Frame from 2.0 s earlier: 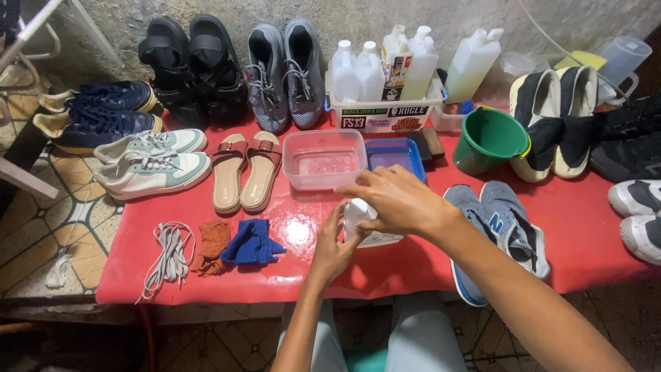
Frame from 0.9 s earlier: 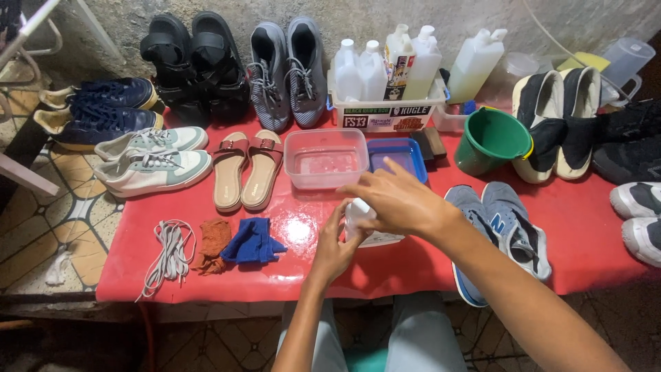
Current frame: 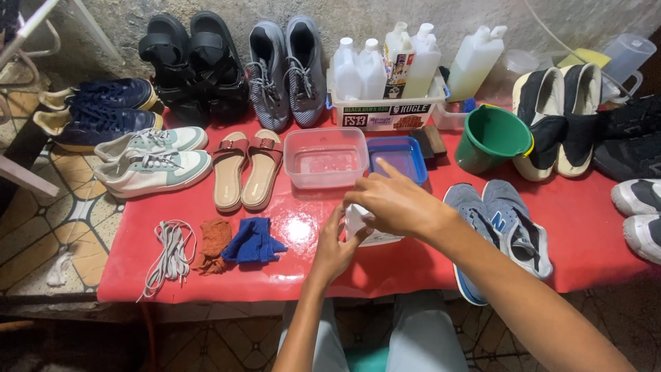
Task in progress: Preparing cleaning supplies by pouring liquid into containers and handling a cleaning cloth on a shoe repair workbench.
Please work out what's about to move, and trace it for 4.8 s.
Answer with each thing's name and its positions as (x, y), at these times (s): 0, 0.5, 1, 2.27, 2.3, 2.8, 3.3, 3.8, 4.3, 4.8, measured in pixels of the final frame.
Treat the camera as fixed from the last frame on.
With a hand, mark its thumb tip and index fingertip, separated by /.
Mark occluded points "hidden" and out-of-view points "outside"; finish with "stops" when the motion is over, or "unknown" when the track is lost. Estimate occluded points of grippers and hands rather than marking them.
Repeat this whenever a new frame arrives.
translucent white plastic jug: (370, 229) (370, 228) (374, 224) (375, 226) (375, 227) (388, 227) (391, 228) (391, 231) (400, 230) (393, 225)
small white jug cap: (358, 210) (359, 208) (370, 199) (318, 233) (320, 233) (341, 227) (347, 230) (345, 229) (352, 226) (351, 226)
left hand: (375, 230)/(357, 198) (372, 232)/(355, 201) (374, 229)/(356, 197) (306, 237)/(319, 230) (308, 236)/(319, 228) (330, 231)/(340, 225) (332, 230)/(348, 225) (330, 229)/(347, 227) (338, 226)/(355, 226) (338, 224)/(354, 225)
right hand: (363, 224)/(347, 201) (362, 227)/(348, 195) (370, 214)/(366, 190) (386, 216)/(391, 217) (385, 216)/(388, 217) (387, 234)/(403, 228) (386, 224)/(408, 221) (385, 226)/(406, 223) (393, 225)/(418, 227) (386, 221)/(410, 220)

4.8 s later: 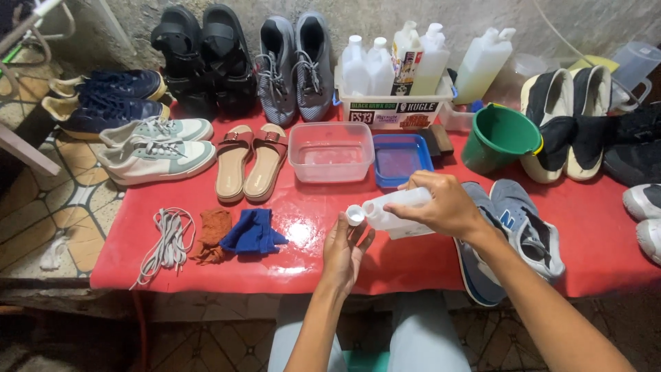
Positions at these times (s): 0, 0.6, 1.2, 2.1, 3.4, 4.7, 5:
small white jug cap: (354, 215) (358, 218) (358, 222) (359, 223) (359, 223) (315, 157) (311, 142)
left hand: (341, 212)/(357, 214) (344, 216)/(360, 218) (345, 218)/(360, 220) (345, 219)/(362, 221) (344, 219)/(362, 222) (301, 156)/(319, 156) (298, 139)/(314, 141)
right hand: (391, 207)/(416, 207) (386, 210)/(408, 205) (386, 212)/(406, 204) (384, 212)/(403, 202) (385, 214)/(402, 201) (406, 194)/(424, 209) (405, 192)/(423, 207)

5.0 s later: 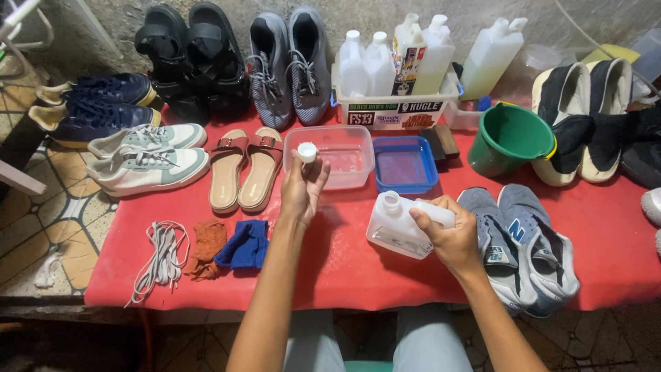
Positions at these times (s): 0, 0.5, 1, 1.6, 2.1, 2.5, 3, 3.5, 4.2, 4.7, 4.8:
translucent white plastic jug: (403, 226) (404, 224) (402, 223) (402, 223) (405, 230) (407, 241) stops
small white jug cap: (307, 152) (318, 138) (326, 146) (330, 147) (348, 228) (361, 248) (363, 250) (367, 252) stops
left hand: (292, 150)/(310, 151) (309, 130)/(317, 134) (330, 147)/(324, 145) (332, 150)/(326, 143) (331, 226)/(349, 227) (346, 247)/(365, 250) (346, 247)/(366, 248) (350, 248)/(371, 249) stops
right hand: (408, 210)/(426, 225) (408, 211)/(426, 226) (409, 212)/(424, 224) (408, 212)/(425, 224) (407, 218)/(432, 233) (402, 243)/(430, 246) (397, 251)/(419, 239) (400, 252)/(416, 237) stops

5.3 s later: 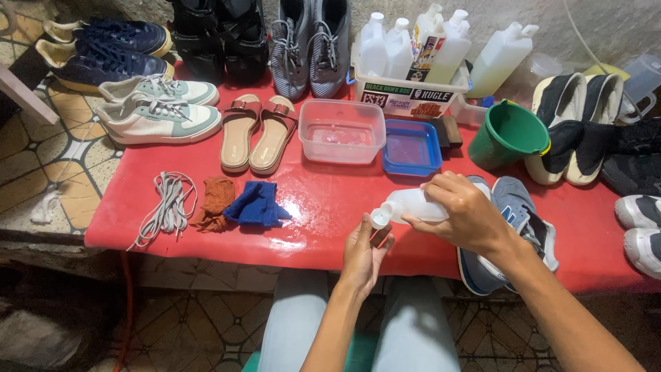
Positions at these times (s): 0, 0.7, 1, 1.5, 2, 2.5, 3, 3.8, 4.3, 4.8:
translucent white plastic jug: (414, 207) (414, 206) (420, 205) (417, 201) (420, 195) (420, 195) (421, 195) (421, 200) (429, 195) (414, 202)
small white jug cap: (380, 218) (380, 217) (372, 210) (348, 134) (346, 114) (345, 116) (344, 118) (411, 168) (412, 169) hidden
left hand: (365, 212)/(382, 216) (365, 211)/(382, 216) (358, 206)/(376, 211) (334, 131)/(351, 136) (349, 104)/(348, 109) (344, 130)/(343, 121) (345, 127)/(346, 115) (414, 179)/(429, 151) (412, 197)/(411, 157) (411, 207)/(397, 176)
right hand: (410, 216)/(424, 202) (411, 216)/(424, 202) (416, 204)/(435, 199) (428, 190)/(448, 207) (428, 186)/(445, 203) (428, 187)/(446, 204) (429, 187)/(445, 202) (428, 189)/(443, 202) (436, 181)/(447, 160) (415, 190)/(399, 177)

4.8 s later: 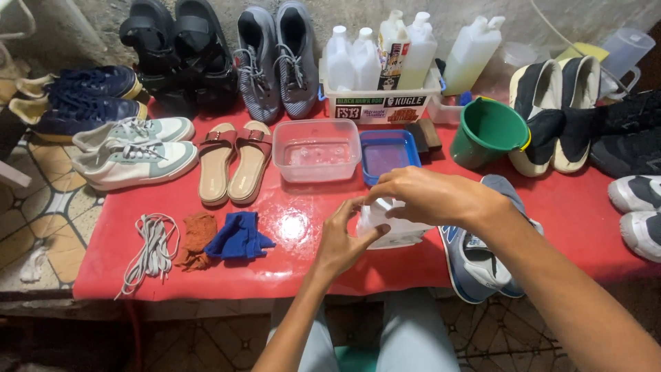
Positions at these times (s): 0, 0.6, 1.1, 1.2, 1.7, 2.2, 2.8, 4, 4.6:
translucent white plastic jug: (390, 225) (389, 227) (389, 228) (391, 229) (394, 227) (421, 123) (405, 58) (409, 78) (409, 78)
small white jug cap: hidden hidden (379, 207) (379, 206) (379, 209) (422, 81) (398, 38) (395, 61) (395, 61)
blue-grey New Balance sneaker: (468, 251) (468, 251) (468, 251) (468, 251) (468, 251) (468, 251) (468, 251) (464, 239) (325, 253)
blue-grey New Balance sneaker: (508, 212) (508, 212) (508, 212) (508, 212) (508, 212) (508, 212) (508, 212) (510, 229) (370, 246)
left hand: (388, 231)/(371, 199) (386, 231)/(369, 202) (386, 231)/(369, 202) (386, 231)/(369, 201) (388, 232)/(370, 201) (360, 243)/(342, 212) (368, 245)/(348, 220) (364, 250)/(347, 228) (316, 278)/(304, 259)
right hand: (387, 215)/(369, 204) (365, 215)/(397, 203) (381, 225)/(380, 204) (380, 223)/(383, 204) (399, 229)/(401, 202) (453, 113)/(453, 96) (421, 54)/(424, 41) (490, 254)/(504, 258) (351, 279)/(364, 283)

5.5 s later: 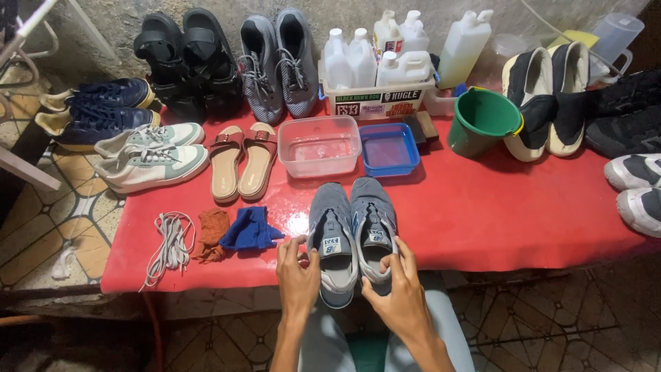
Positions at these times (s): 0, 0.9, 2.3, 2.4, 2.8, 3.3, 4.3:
blue-grey New Balance sneaker: (334, 242) (333, 237) (370, 226) (366, 218) (361, 219) (340, 195) (340, 204)
blue-grey New Balance sneaker: (375, 230) (513, 217) stops
left hand: (315, 249)/(311, 239) (316, 244)/(313, 236) (343, 229)/(346, 219) (343, 227)/(347, 218) (327, 231)/(324, 222) (332, 236)/(322, 210) (344, 243)/(318, 214)
right hand: (365, 283)/(380, 275) (342, 301)/(352, 260) (486, 262)/(505, 258) (439, 262)/(437, 249) (368, 249)/(378, 230) (354, 249)/(357, 214) (354, 250)/(361, 238)

